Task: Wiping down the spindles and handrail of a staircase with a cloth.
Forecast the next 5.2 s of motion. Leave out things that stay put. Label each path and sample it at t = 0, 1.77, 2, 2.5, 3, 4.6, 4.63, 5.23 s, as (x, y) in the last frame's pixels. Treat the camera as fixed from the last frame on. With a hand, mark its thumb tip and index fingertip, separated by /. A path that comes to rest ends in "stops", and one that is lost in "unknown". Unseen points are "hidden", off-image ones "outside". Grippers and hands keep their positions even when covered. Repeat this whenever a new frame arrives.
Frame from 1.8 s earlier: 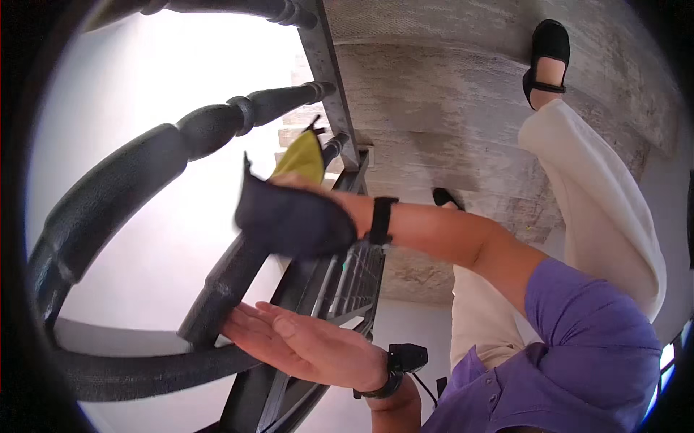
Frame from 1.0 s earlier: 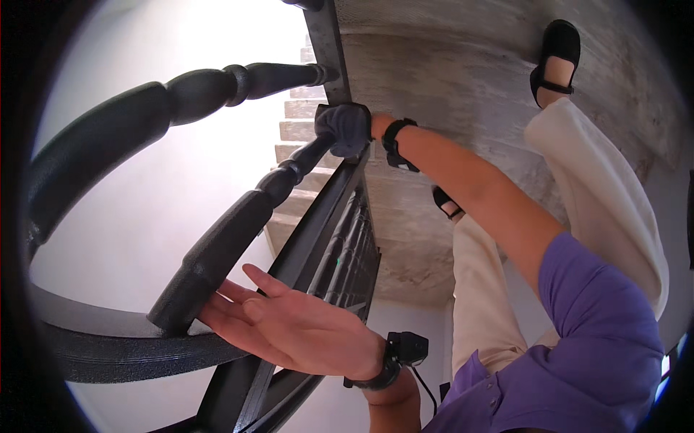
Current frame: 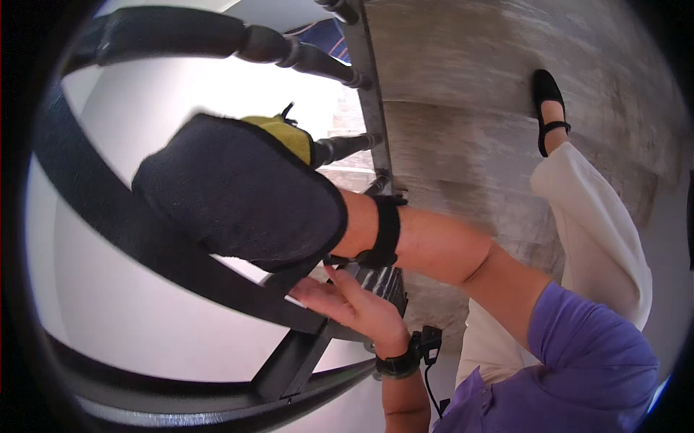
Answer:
grey and yellow cleaning cloth: (241, 189) (330, 158) (291, 169) (283, 170) (345, 150) (363, 82) (360, 84) (355, 94)
left hand: (332, 270)/(280, 275) (318, 268)/(267, 281) (321, 266)/(270, 278) (322, 265)/(271, 281) (319, 272)/(269, 288) (324, 261)/(275, 279) stops
right hand: (175, 244)/(151, 200) (280, 177)/(293, 168) (229, 210)/(243, 186) (222, 208)/(223, 188) (305, 165)/(319, 159) (330, 87)/(339, 89) (330, 86)/(339, 88) (313, 84)/(325, 82)

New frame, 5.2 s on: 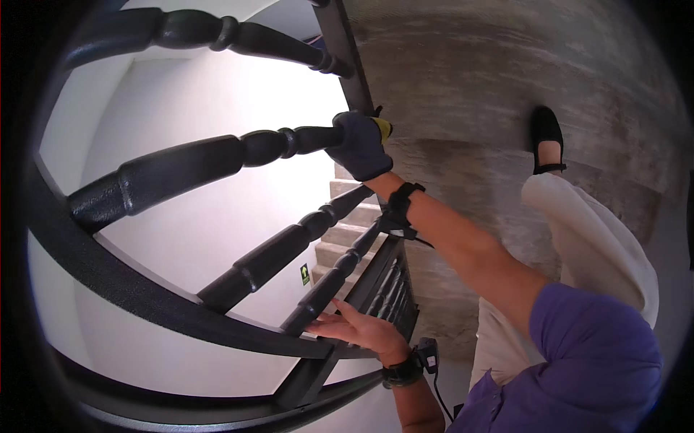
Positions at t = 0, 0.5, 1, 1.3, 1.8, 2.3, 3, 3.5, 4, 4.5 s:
grey and yellow cleaning cloth: (361, 144) (238, 157) (375, 132) outside (211, 23) (342, 68) hidden (362, 64) hidden outside
left hand: (337, 303)/(297, 316) (337, 304)/(299, 317) (339, 300)/(301, 315) (341, 298)/(304, 311) (343, 299)/(307, 313) (342, 299)/(302, 315) (349, 302)/(307, 311) (342, 290)/(308, 307) (351, 279)/(326, 289) (354, 285)/(325, 299)
right hand: (322, 136)/(332, 134) (206, 199)/(209, 190) (345, 133)/(349, 131) (177, 33)/(177, 4) (156, 44)/(160, 40) (311, 70)/(316, 65) unknown

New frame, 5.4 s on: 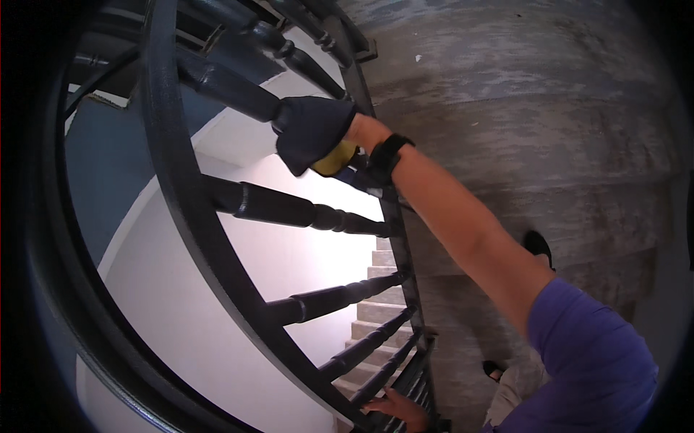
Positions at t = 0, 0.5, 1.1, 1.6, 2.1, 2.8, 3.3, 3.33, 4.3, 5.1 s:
grey and yellow cleaning cloth: (316, 134) (299, 118) (388, 178) (373, 122) (382, 164) (376, 157) (378, 199) (366, 193) (415, 233) (379, 237)
right hand: (287, 149)/(289, 136) (258, 115)/(267, 98) (366, 167)/(367, 166) (351, 143)/(344, 139) (386, 166)/(379, 158) (373, 147)/(374, 137) (373, 206)/(370, 196) (370, 204)/(366, 193) (399, 227)/(399, 218) (384, 254)/(379, 250)

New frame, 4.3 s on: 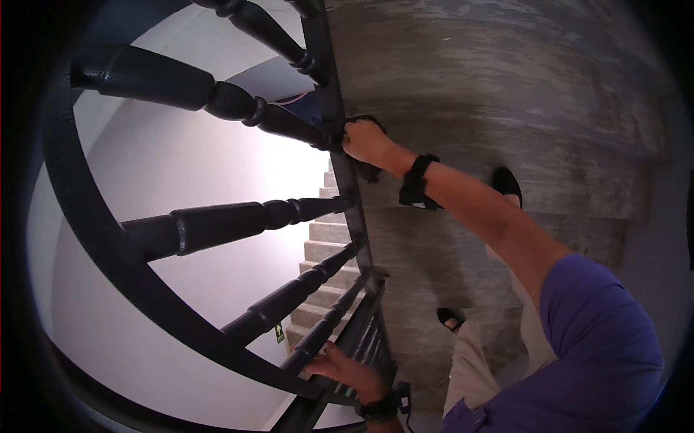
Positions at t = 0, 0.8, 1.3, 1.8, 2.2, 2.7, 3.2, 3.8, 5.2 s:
grey and yellow cleaning cloth: (363, 152) (320, 156) (340, 176) (335, 135) (340, 186) (331, 187) (316, 192) (348, 213) (364, 204)
right hand: (344, 144)/(345, 134) (325, 177)/(319, 173) (356, 200)/(352, 196) (332, 126)/(326, 122) (345, 178)/(341, 170) (341, 195)/(333, 190) (306, 211)/(307, 182) (344, 237)/(343, 226) (357, 214)/(360, 204)

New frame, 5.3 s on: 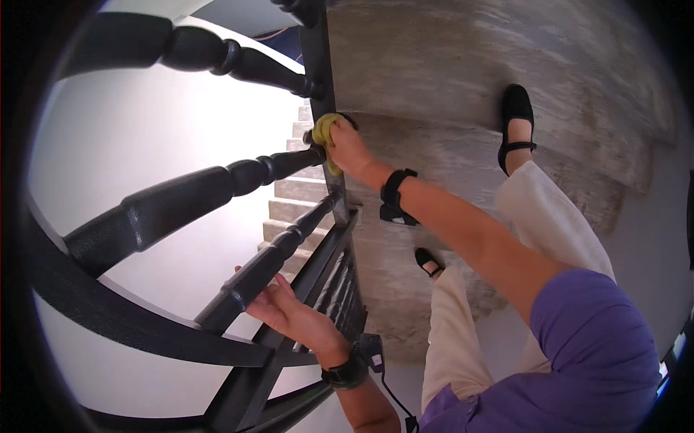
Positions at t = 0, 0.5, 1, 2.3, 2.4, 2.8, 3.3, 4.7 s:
grey and yellow cleaning cloth: (327, 135) (326, 120) (334, 162) (374, 265) (375, 263) (357, 206) (342, 177) (346, 206)
left hand: (264, 288)/(236, 277) (269, 287)/(236, 273) (270, 287)/(238, 272) (331, 254)/(340, 239) (330, 253)/(343, 238) (328, 237)/(351, 215) (340, 257)/(338, 245) (350, 295)/(346, 283)
right hand: (325, 129)/(328, 120) (323, 148)/(318, 146) (334, 182)/(327, 177) (366, 241)/(365, 239) (362, 245)/(362, 243) (351, 209)/(350, 197) (344, 182)/(345, 170) (328, 220)/(327, 213)

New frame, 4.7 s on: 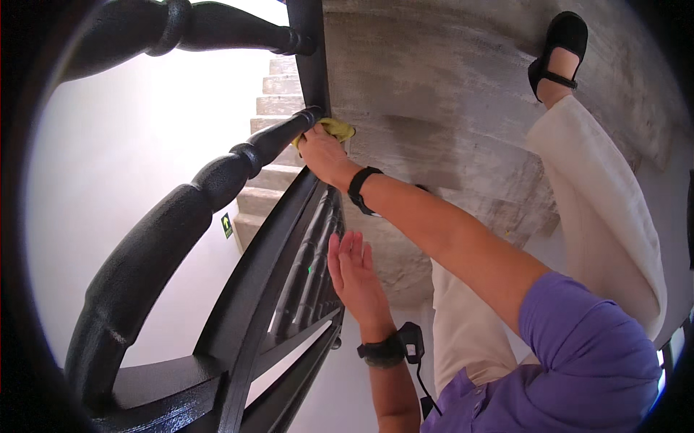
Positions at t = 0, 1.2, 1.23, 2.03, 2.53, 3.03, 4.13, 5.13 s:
grey and yellow cleaning cloth: (331, 131) (339, 135) (338, 140) (349, 141) (352, 188) (347, 143) (340, 144) (315, 76)
left hand: (340, 253)/(333, 235) (361, 243)/(358, 224) (359, 245)/(356, 225) (355, 226)/(352, 208) (333, 190)/(344, 174) (358, 219)/(359, 207) (369, 244)/(364, 230) (363, 243)/(362, 226)
right hand: (306, 150)/(305, 141) (337, 155)/(330, 144) (339, 155)/(332, 144) (346, 134)/(346, 121) (354, 187)/(342, 162) (331, 165)/(329, 158) (331, 142)/(334, 138) (328, 74)/(320, 60)

